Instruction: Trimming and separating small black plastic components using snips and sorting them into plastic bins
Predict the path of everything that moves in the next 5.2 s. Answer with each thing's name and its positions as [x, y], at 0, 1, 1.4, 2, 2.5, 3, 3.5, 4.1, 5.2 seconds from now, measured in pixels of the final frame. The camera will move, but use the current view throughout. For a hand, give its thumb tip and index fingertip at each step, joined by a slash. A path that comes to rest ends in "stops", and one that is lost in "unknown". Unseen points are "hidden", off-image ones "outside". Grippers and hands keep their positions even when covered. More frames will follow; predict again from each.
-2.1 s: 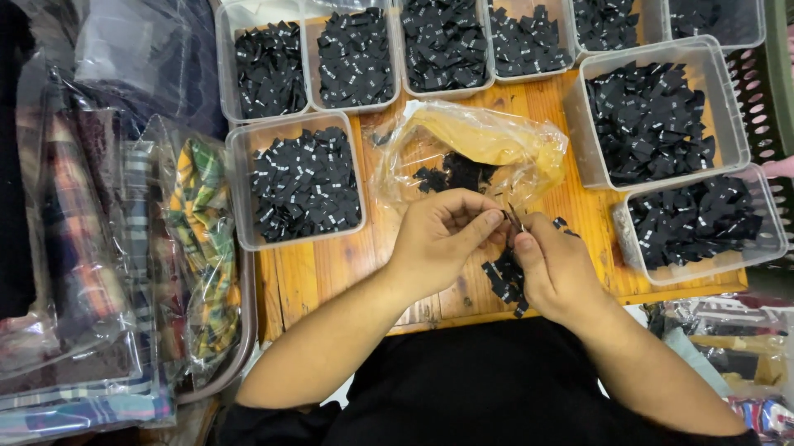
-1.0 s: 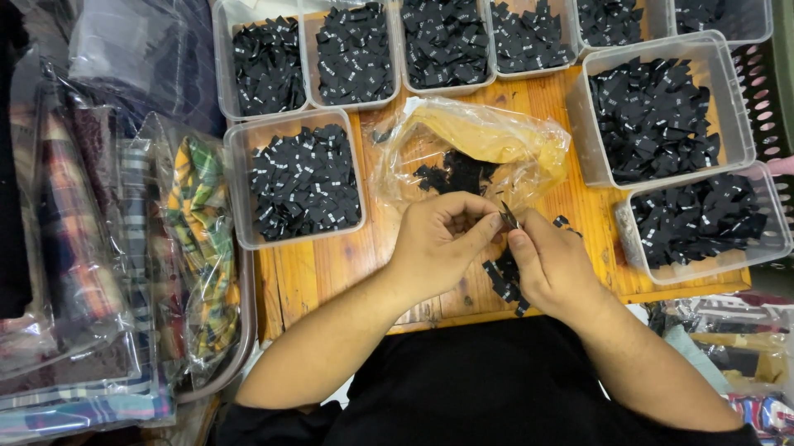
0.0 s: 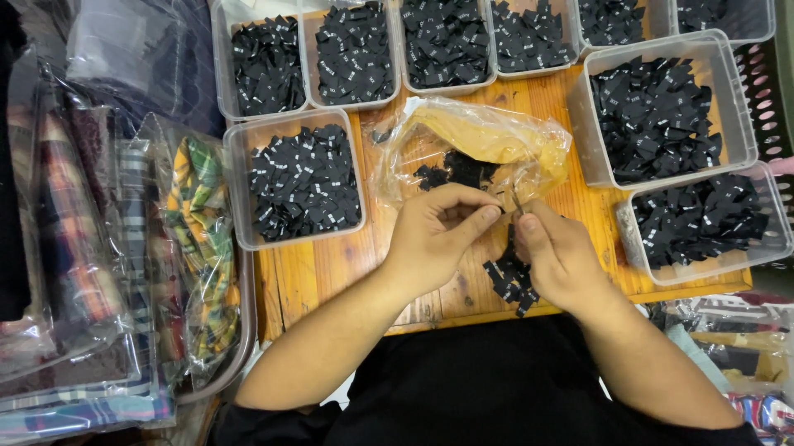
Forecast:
pink-handled thread snips: [520, 213] [555, 222] [553, 223] [518, 225] [512, 224] [508, 224] [503, 222] stops
left hand: [497, 208]/[502, 202] [496, 213]/[502, 206] [504, 223]/[507, 209] [498, 213]/[501, 206] [499, 213]/[502, 206] [497, 213]/[500, 208] [492, 214]/[496, 210] [486, 208]/[488, 209] [486, 212]/[489, 210]
right hand: [530, 214]/[514, 244] [514, 225]/[516, 214] [515, 223]/[515, 220] [523, 225]/[509, 246] [518, 229]/[506, 248] [516, 227]/[501, 250] [508, 224]/[500, 250] [501, 217]/[504, 249] [508, 220]/[510, 249]

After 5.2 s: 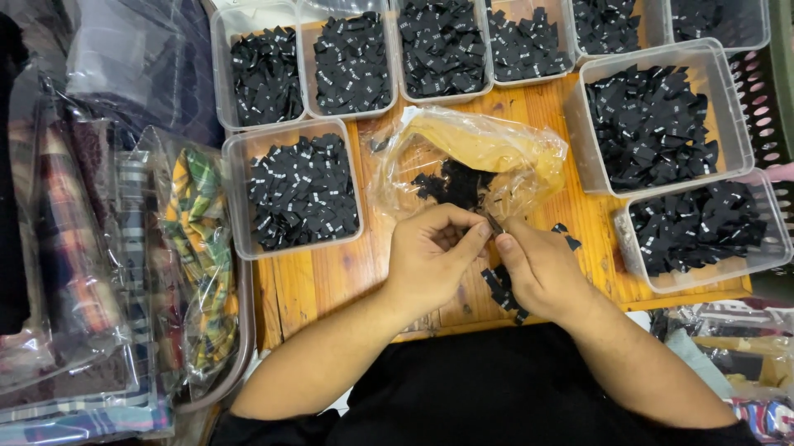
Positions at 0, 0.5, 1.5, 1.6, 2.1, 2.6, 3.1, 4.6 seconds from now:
pink-handled thread snips: [499, 228] [522, 216] [542, 232] [544, 231] [685, 151] outside outside outside
left hand: [483, 224]/[486, 222] [478, 213]/[491, 203] [479, 226]/[498, 214] [481, 225]/[501, 214] [475, 223]/[490, 207] [463, 224]/[478, 212] stops
right hand: [506, 230]/[508, 259] [531, 219]/[517, 254] [498, 227]/[500, 212] [500, 225]/[500, 213] [618, 139]/[636, 132] [757, 22]/[744, 24] [758, 21]/[748, 17] [706, 13]/[699, 20]

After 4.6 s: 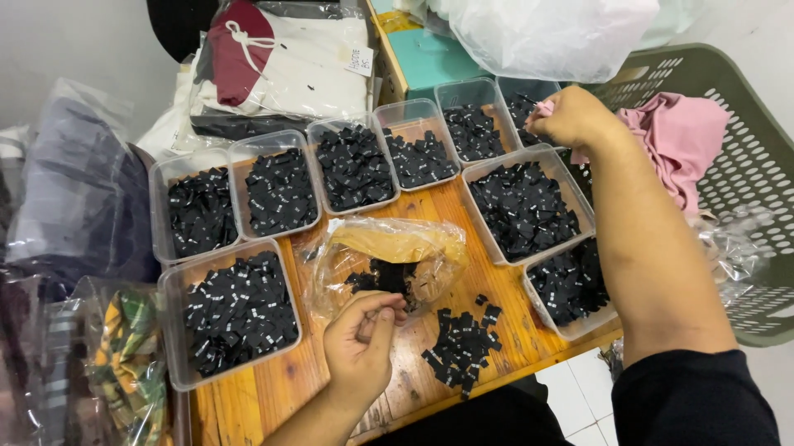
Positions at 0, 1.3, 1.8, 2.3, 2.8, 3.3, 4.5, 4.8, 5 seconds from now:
pink-handled thread snips: [542, 111] [496, 314] [487, 294] [487, 325] [488, 345] [489, 327] [481, 313] stops
left hand: [391, 309]/[401, 298] [397, 309]/[404, 302] [402, 314]/[409, 305] [434, 325]/[438, 314] [441, 327]/[441, 311] [429, 317]/[424, 301] stops
right hand: [532, 129]/[530, 133] [486, 322]/[480, 296] [483, 301]/[485, 289] [452, 321]/[449, 308] [448, 327]/[441, 325] [453, 324]/[448, 305] [448, 317]/[444, 306] [445, 314]/[443, 304] [443, 312]/[442, 303]

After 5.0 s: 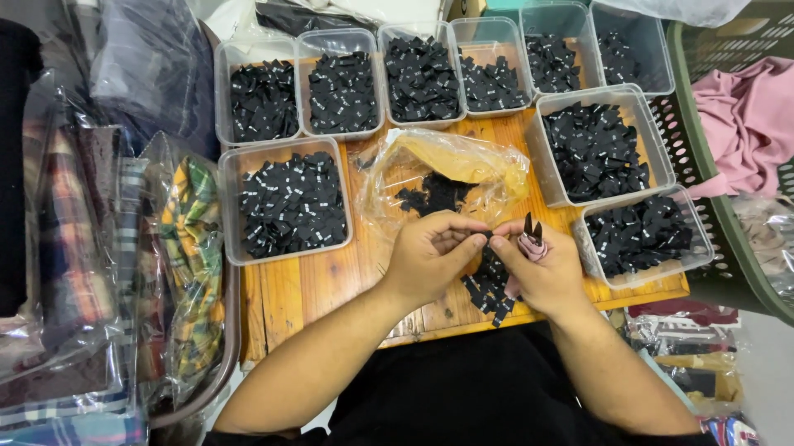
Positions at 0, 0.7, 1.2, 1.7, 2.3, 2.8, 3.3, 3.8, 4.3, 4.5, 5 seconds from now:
pink-handled thread snips: [532, 244] [499, 240] [489, 244] [486, 242] [471, 232] [469, 237] [514, 235] [560, 241] [529, 250] stops
small black tag: [489, 233] [477, 227] [477, 231] [477, 233] [464, 221] [455, 213] [451, 212] hidden hidden hidden hidden
left hand: [486, 236]/[487, 224] [472, 225]/[474, 222] [471, 228]/[474, 224] [473, 229]/[475, 226] [460, 221]/[462, 222] [446, 216]/[451, 213] [433, 209]/[455, 204] [413, 217]/[419, 209] [328, 229]/[331, 211] [334, 230]/[335, 210] [369, 243]/[372, 216]
right hand: [495, 240]/[496, 232] [501, 246]/[487, 258] [489, 250]/[479, 257] [490, 246]/[480, 263] [475, 235]/[471, 264] [475, 224]/[471, 261] [520, 219]/[502, 248] [532, 238]/[537, 241] [519, 259]/[525, 253] [516, 264]/[521, 256] [510, 258]/[510, 240]

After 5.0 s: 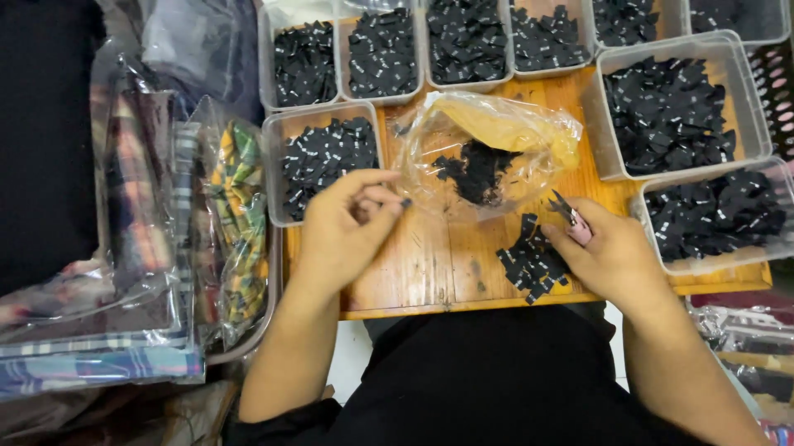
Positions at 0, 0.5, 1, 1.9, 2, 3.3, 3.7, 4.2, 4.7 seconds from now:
pink-handled thread snips: [577, 225] [535, 219] [555, 202] [561, 201] [564, 198] [511, 208] [511, 208] [507, 201] [570, 186]
small black tag: [406, 203] [487, 218] [501, 196] [506, 201] [505, 195] [481, 189] [481, 191] [478, 188] hidden
left hand: [397, 207]/[401, 179] [482, 218]/[493, 188] [499, 201]/[497, 188] [502, 200]/[509, 189] [502, 200]/[507, 181] [476, 185]/[484, 187] [477, 188]/[485, 190] [469, 187]/[480, 187] [380, 168]/[380, 165]
right hand: [550, 229]/[552, 211] [492, 222]/[494, 212] [498, 204]/[500, 193] [512, 209]/[512, 195] [511, 205]/[512, 195] [503, 218]/[505, 209] [498, 216]/[505, 205] [502, 209]/[506, 205] [569, 197]/[555, 205]

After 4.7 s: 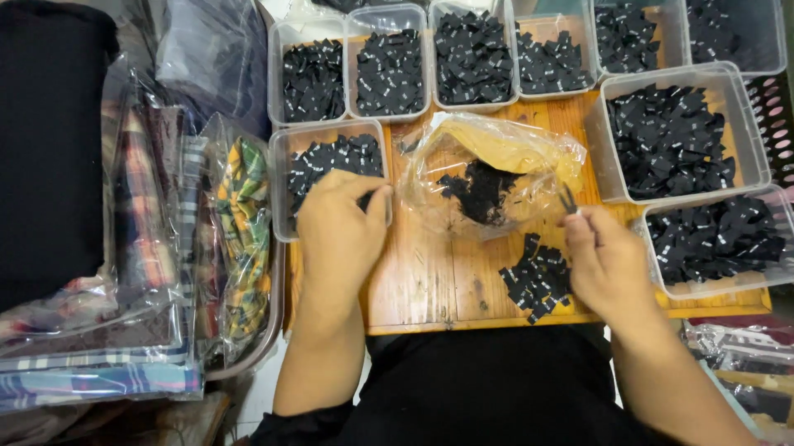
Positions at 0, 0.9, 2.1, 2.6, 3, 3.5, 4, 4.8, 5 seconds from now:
pink-handled thread snips: [572, 209] [560, 249] [584, 234] [573, 227] [543, 230] [536, 229] [529, 229] [518, 224] [514, 223]
small black tag: hidden hidden [531, 218] [521, 215] [523, 212] [533, 213] [523, 214] [515, 212] [510, 210]
left hand: [385, 190]/[385, 186] [410, 174]/[396, 188] [525, 221]/[525, 207] [515, 217]/[519, 203] [518, 211]/[521, 202] [529, 212]/[532, 206] [521, 213]/[523, 209] [511, 210]/[512, 207] [507, 209]/[509, 207]
right hand: [572, 221]/[557, 228] [548, 259]/[551, 245] [540, 232]/[541, 216] [531, 221]/[534, 209] [551, 232]/[522, 251] [543, 232]/[525, 253] [531, 232]/[515, 252] [527, 229]/[517, 254] [524, 224]/[514, 252]

